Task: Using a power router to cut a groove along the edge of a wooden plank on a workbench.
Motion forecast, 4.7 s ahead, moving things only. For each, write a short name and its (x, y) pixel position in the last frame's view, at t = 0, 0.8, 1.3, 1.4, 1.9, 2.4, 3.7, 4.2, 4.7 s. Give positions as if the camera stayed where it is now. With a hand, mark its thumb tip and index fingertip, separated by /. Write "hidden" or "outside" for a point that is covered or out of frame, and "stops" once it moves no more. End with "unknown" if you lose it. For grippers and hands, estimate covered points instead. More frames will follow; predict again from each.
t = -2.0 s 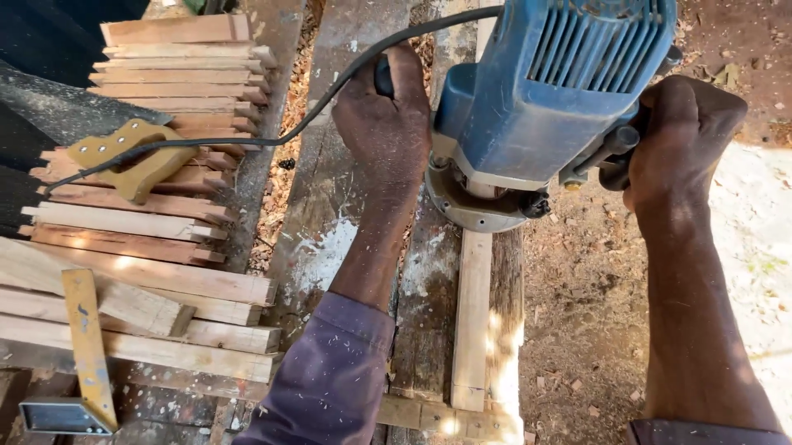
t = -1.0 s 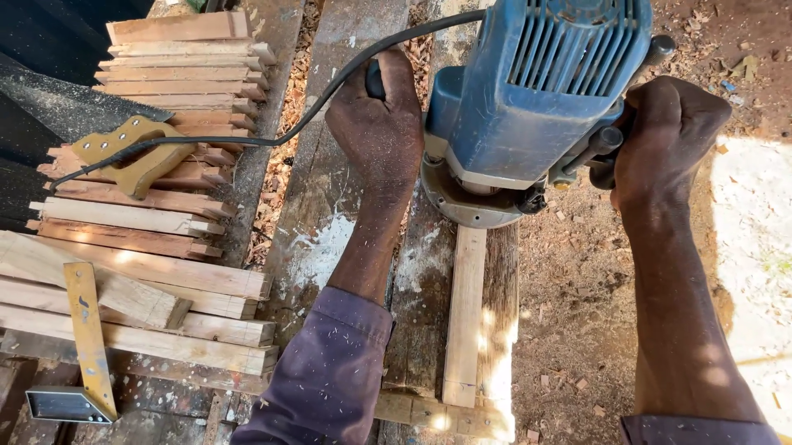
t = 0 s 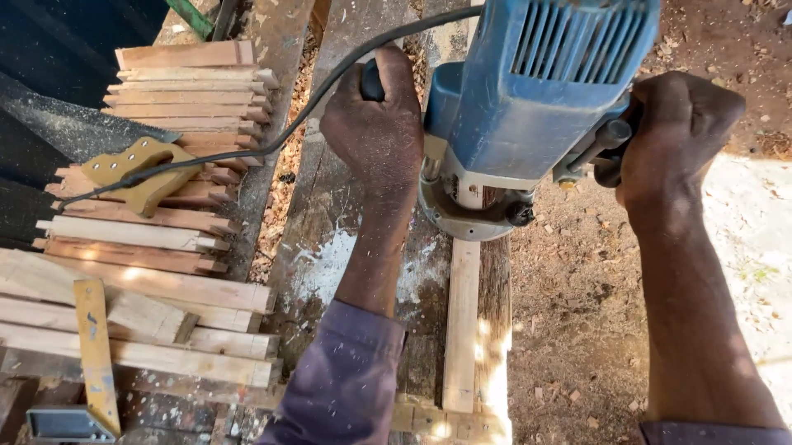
blue power router: (535, 109) (521, 113) (521, 122) (519, 124) (512, 132) (529, 112) (526, 118) (524, 120) (521, 125)
left hand: (395, 62)/(402, 84) (373, 72)/(394, 100) (396, 84)/(395, 88) (392, 85)/(397, 97) (394, 94)/(399, 116) (389, 64)/(409, 100) (413, 72)/(396, 125) (418, 72)/(399, 117) (422, 82)/(409, 109)
right hand: (656, 78)/(635, 111) (639, 80)/(626, 113) (627, 94)/(621, 136) (624, 97)/(610, 129) (617, 108)/(598, 140) (647, 84)/(621, 110) (637, 81)/(624, 126) (640, 96)/(615, 127) (640, 107)/(605, 138)

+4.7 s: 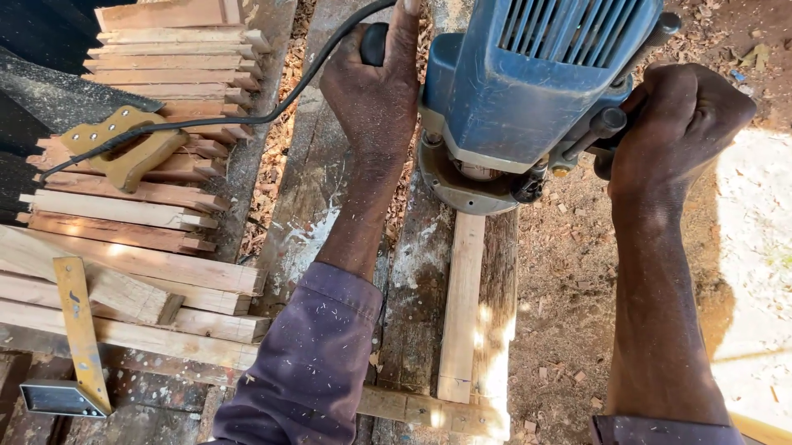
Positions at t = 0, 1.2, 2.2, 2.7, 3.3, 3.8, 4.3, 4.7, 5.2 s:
blue power router: (530, 87) (515, 89) (528, 75) (540, 71) (532, 83) (521, 97) (541, 60) (538, 58) (531, 65)
left hand: (412, 32)/(400, 68) (387, 22)/(396, 64) (397, 34)/(374, 38) (398, 30)/(382, 40) (405, 45)/(395, 54) (401, 63)/(391, 71) (401, 20)/(384, 25) (401, 12)/(387, 17) (395, 28)/(383, 27)
right hand: (672, 65)/(627, 103) (669, 68)/(624, 102) (689, 34)/(641, 69) (674, 46)/(651, 96) (663, 66)/(632, 106) (656, 74)/(620, 106) (688, 38)/(642, 65) (690, 25)/(655, 69) (671, 27)/(638, 74)

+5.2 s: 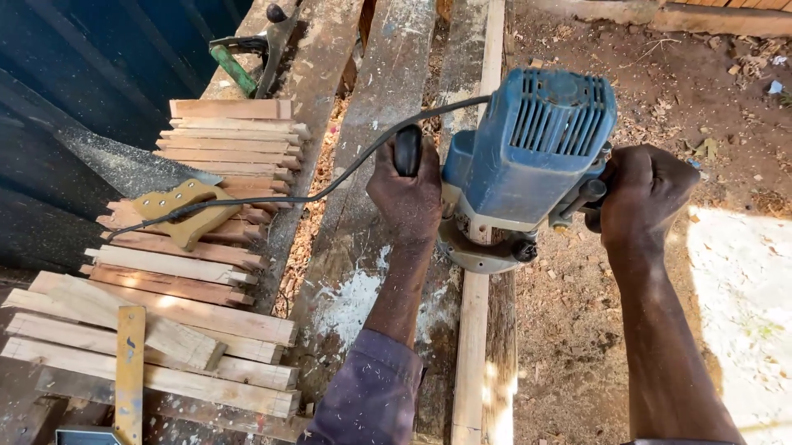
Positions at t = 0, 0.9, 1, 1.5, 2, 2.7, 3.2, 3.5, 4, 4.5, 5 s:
blue power router: (528, 171) (529, 180) (524, 181) (514, 186) (536, 166) (527, 166) (531, 175) (530, 176) (522, 191) (523, 195) (522, 198)
left hand: (428, 140)/(418, 138) (433, 149)/(422, 150) (434, 151)/(421, 147) (433, 157)/(423, 157) (437, 134)/(423, 140) (429, 143)/(423, 154) (433, 159)/(427, 168) (431, 160)/(423, 171) (428, 173)/(418, 184) (428, 179)/(421, 193) (426, 181)/(419, 184)
right hand: (627, 151)/(608, 180) (616, 165)/(601, 190) (614, 166)/(598, 183) (611, 168)/(591, 194) (637, 149)/(607, 179) (623, 150)/(621, 193) (624, 165)/(623, 205) (622, 171)/(609, 200) (606, 178)/(598, 205) (611, 187)/(613, 218) (612, 192)/(607, 225)

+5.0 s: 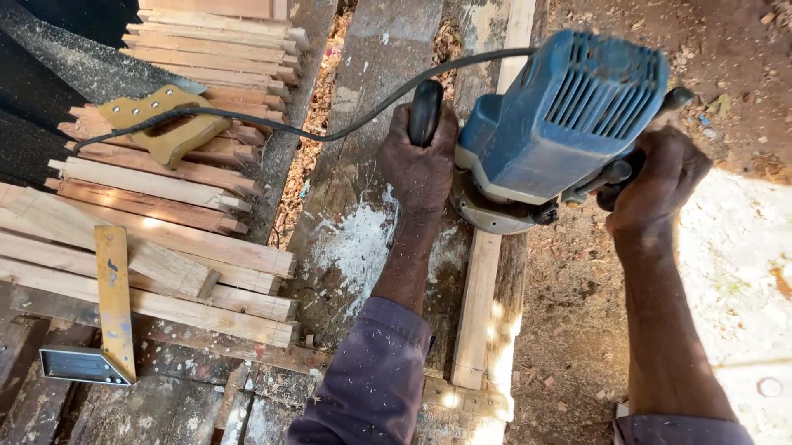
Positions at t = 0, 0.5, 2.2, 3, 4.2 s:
blue power router: (556, 136) (573, 128) outside outside outside
left hand: (450, 108)/(440, 111) (465, 78)/(451, 93) (481, 227)/(473, 248) outside outside
right hand: (657, 136)/(642, 173) (697, 113)/(677, 150) outside outside outside

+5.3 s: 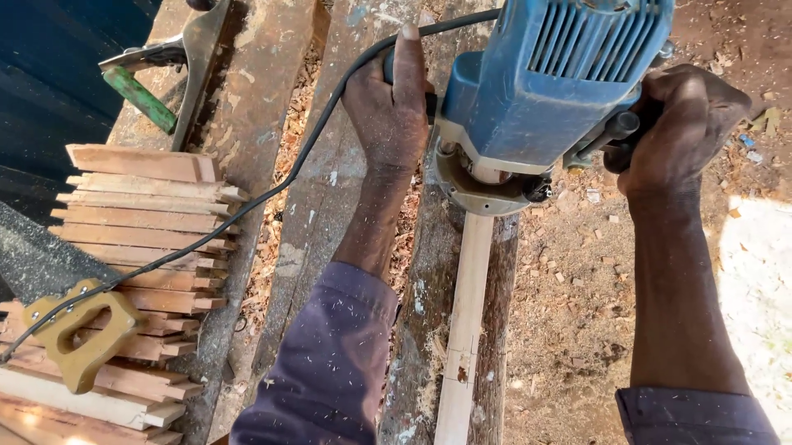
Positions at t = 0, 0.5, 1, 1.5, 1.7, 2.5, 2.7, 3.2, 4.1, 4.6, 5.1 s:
blue power router: (547, 99) (543, 103) (531, 104) (532, 101) (534, 99) (540, 100) (531, 113) (537, 102) (566, 88) (560, 96) (559, 99)
left hand: (410, 37)/(427, 90) (413, 55)/(430, 87) (403, 46)/(425, 86) (405, 49)/(429, 81) (396, 48)/(426, 83) (402, 40)/(430, 79) (401, 45)/(426, 80) (404, 30)/(429, 59) (414, 37)/(418, 42) (413, 45)/(425, 65) (411, 61)/(400, 54)
right hand: (666, 88)/(677, 94) (670, 86)/(651, 110) (656, 84)/(643, 104) (649, 89)/(629, 103) (659, 81)/(637, 98) (653, 86)/(631, 100) (667, 84)/(630, 108) (665, 81)/(634, 97) (686, 76)/(702, 71) (679, 76)/(666, 90) (670, 83)/(675, 98)

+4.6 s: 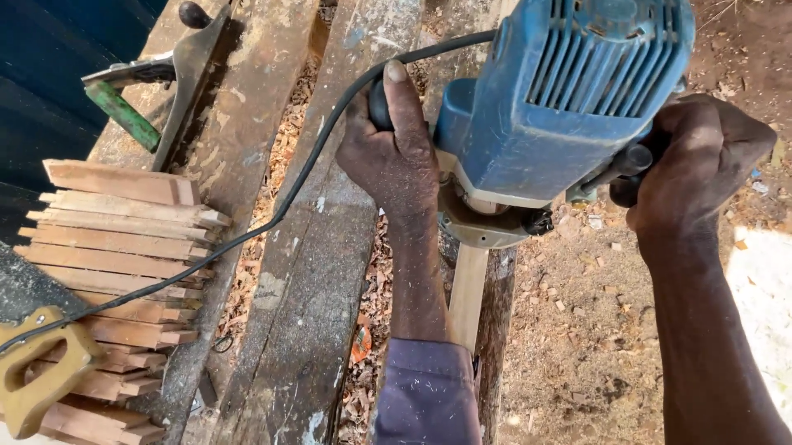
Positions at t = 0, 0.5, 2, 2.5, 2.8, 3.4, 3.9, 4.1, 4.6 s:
blue power router: (557, 130) (556, 133) (546, 109) (533, 132) (534, 142) (534, 143) (535, 149) (567, 108) (561, 93)
left hand: (394, 73)/(411, 93) (393, 90)/(386, 80) (386, 28)/(408, 93) (397, 57)/(411, 114) (395, 68)/(410, 117) (399, 79)/(410, 98) (400, 68)/(415, 97) (402, 33)/(418, 93) (398, 13)/(419, 78)
right hand: (685, 112)/(671, 126) (675, 119)/(680, 135) (703, 90)/(660, 88) (666, 108)/(636, 120) (657, 118)/(626, 127) (647, 128)/(621, 137) (673, 127)/(643, 144) (701, 105)/(679, 117) (704, 65)/(677, 81)

